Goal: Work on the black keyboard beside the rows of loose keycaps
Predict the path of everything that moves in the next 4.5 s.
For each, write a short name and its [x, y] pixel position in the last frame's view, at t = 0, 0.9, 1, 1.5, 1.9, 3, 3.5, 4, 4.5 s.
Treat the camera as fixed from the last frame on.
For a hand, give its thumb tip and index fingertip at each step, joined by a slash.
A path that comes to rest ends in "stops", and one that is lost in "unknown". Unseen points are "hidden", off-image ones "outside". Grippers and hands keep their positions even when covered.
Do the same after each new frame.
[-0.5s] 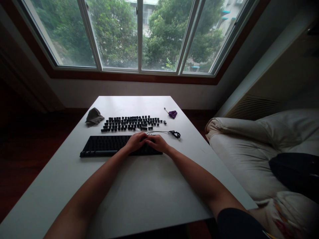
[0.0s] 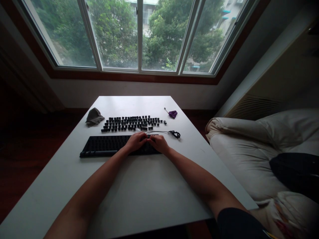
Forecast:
small metal keycap puller: [149, 136] [150, 135] [157, 134] [150, 135] [150, 137] [149, 135] stops
right hand: [147, 140]/[150, 143] [149, 137]/[151, 141] [152, 134]/[154, 139] [149, 136]/[150, 140] [150, 134]/[151, 137] stops

